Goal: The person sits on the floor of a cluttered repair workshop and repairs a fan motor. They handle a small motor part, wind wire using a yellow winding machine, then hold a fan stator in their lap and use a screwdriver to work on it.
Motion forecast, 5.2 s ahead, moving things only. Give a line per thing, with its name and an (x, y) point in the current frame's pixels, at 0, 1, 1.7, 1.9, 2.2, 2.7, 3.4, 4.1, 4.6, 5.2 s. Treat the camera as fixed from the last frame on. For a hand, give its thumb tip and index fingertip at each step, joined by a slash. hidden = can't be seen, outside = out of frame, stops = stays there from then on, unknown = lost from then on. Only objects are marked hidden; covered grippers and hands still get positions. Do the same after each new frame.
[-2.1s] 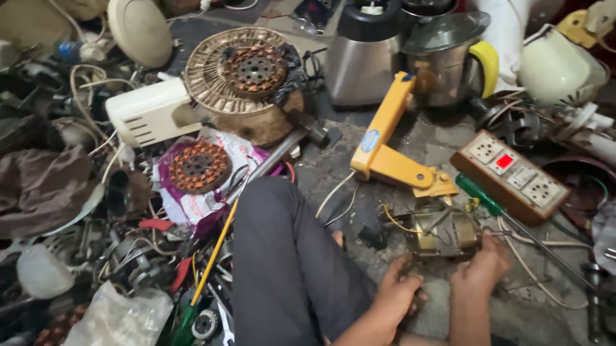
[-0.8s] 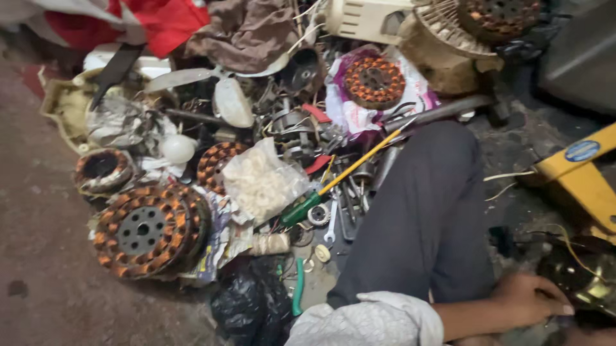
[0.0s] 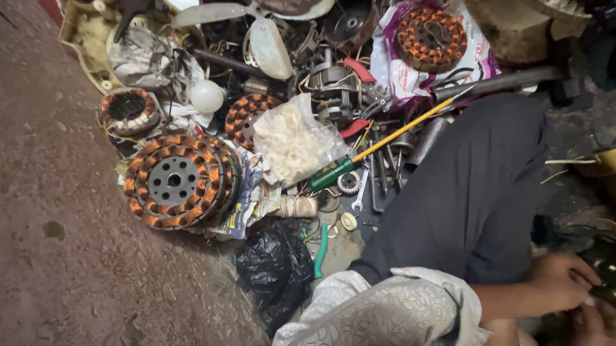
right hand: (591, 282)/(591, 281) (571, 257)/(577, 261) (553, 302)/(578, 289) (571, 300)/(580, 288) (592, 284)/(600, 283) (600, 286)/(606, 284) (592, 279)/(602, 278) (560, 279)/(565, 272) outside (605, 330)/outside

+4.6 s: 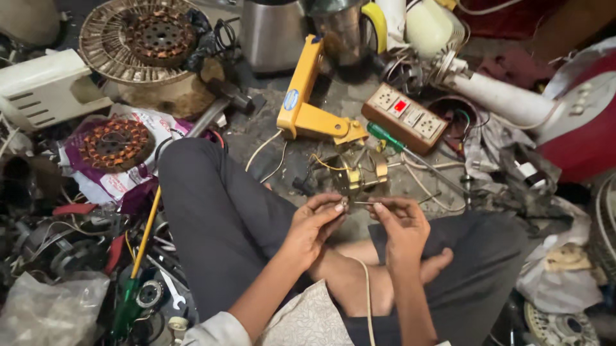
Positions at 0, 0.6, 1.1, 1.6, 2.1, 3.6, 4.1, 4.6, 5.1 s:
thin metal bolt: (364, 203) (357, 207) (357, 212) (358, 208) (350, 214) stops
left hand: (337, 208)/(337, 197) (341, 214)/(339, 201) (347, 219)/(346, 202) (345, 216)/(341, 200) (345, 219)/(341, 206) (351, 220)/(345, 220) (346, 215)/(345, 236) stops
right hand: (380, 208)/(386, 202) (371, 213)/(376, 207) (368, 215)/(375, 206) (372, 212)/(378, 205) (361, 217)/(366, 209) (363, 213)/(365, 206) (363, 214)/(369, 204) (360, 214)/(367, 194) (361, 216)/(365, 204)

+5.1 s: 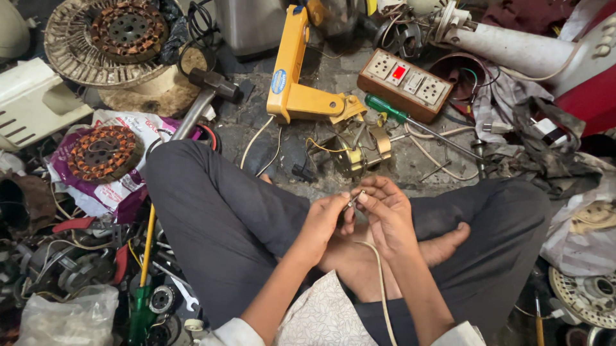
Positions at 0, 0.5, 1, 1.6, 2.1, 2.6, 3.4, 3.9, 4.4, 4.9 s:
short green-handled screwdriver with yellow shaft: (539, 325) (539, 325) (539, 325) hidden hidden hidden hidden (567, 338) (393, 192) (386, 153)
left hand: (345, 193)/(351, 214) (352, 201)/(349, 205) (350, 199)/(357, 220) (348, 198)/(353, 215) (357, 206)/(357, 216) (356, 211)/(351, 208) (422, 324)/(463, 264) (304, 197)/(316, 121) (291, 87)/(276, 86) (293, 98)/(288, 93)
right hand: (365, 196)/(368, 183) (367, 195)/(372, 188) (369, 196)/(375, 191) (365, 196)/(371, 192) (378, 198)/(384, 189) (364, 198)/(368, 190) (569, 265)/(570, 262) (542, 315)/(550, 309) (386, 174)/(381, 177) (338, 185)/(398, 145)

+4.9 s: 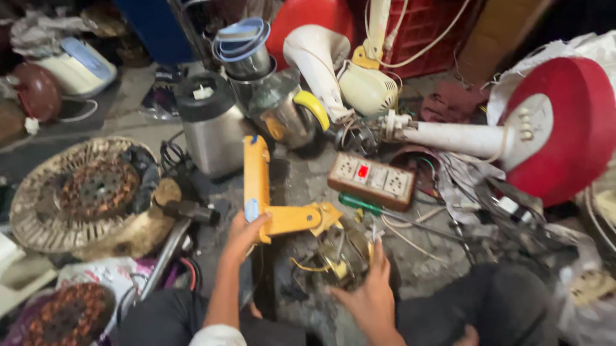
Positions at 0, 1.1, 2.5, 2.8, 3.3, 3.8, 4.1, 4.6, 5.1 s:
yellow fan stand: (264, 215) (232, 256) (228, 268) (231, 270) (228, 270) (231, 280) (227, 275) stops
metal fan motor: (345, 255) (340, 237) stops
short green-handled screwdriver with yellow shaft: (372, 255) (387, 268) (363, 315) (363, 312) (366, 309) (365, 308) (380, 286) (381, 288) (341, 292)
left hand: (270, 211)/(265, 203) (267, 251)/(231, 231) (308, 237)/(288, 222) (309, 235)/(285, 228) (310, 240)/(288, 223) (312, 240)/(286, 227) (309, 241)/(286, 225) (308, 247)/(284, 222) (294, 254)/(280, 229)
right hand: (332, 293)/(383, 240) (370, 263)/(375, 253) (359, 301)/(354, 289) (359, 299)/(353, 290) (359, 294)/(357, 290) (359, 294)/(357, 291) (362, 290)/(370, 270) (367, 288)/(383, 264) (345, 269)/(355, 207)

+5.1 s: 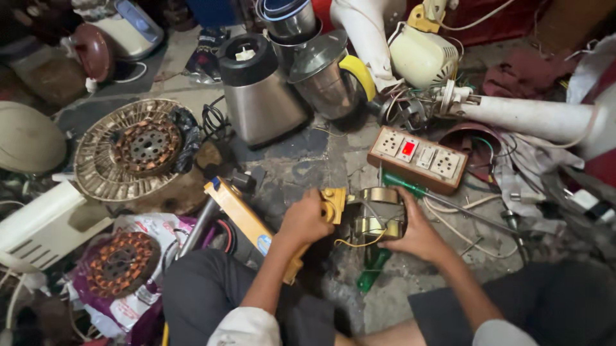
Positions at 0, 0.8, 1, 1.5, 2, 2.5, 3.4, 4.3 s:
yellow fan stand: (260, 235) (319, 244) (319, 245) (325, 249) (323, 245) (319, 227) (308, 249) (251, 261)
metal fan motor: (378, 213) (456, 311) (452, 310) (439, 317) (454, 297) (427, 269) (437, 276) (360, 195)
left hand: (328, 225)/(315, 199) (388, 271)/(391, 222) (385, 277)/(391, 228) (379, 277)/(384, 224) (380, 276)/(386, 224) (381, 263)/(385, 210) (380, 267)/(382, 217) (321, 220)/(300, 194)
right hand: (380, 245)/(397, 183) (427, 345)/(512, 310) outside/(501, 315) outside/(461, 329) (432, 342)/(487, 301) (434, 283)/(436, 279) (426, 318)/(468, 272) (372, 218)/(363, 172)

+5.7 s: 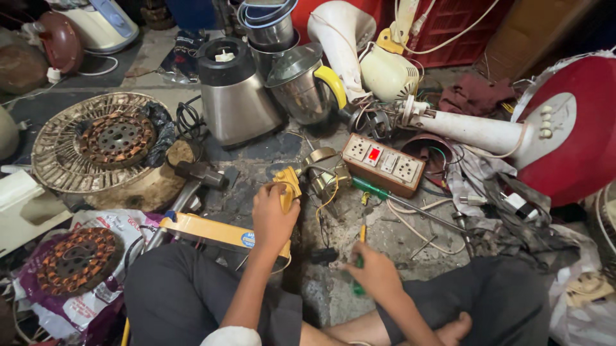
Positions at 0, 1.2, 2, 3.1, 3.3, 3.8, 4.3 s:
short green-handled screwdriver with yellow shaft: (360, 255) (365, 208) (364, 205) (340, 232) (338, 222) (335, 209) (343, 209)
left hand: (297, 202)/(285, 188) (339, 149)/(332, 151) (333, 148)/(335, 151) (322, 202)/(307, 168) (320, 203)/(307, 164) (321, 195)/(317, 166) (328, 190)/(318, 164)
right hand: (350, 265)/(357, 257) (368, 224)/(372, 215) (365, 218)/(370, 212) (351, 249)/(353, 237) (345, 238)/(349, 226) (344, 223)/(352, 212) (356, 224)/(360, 210)

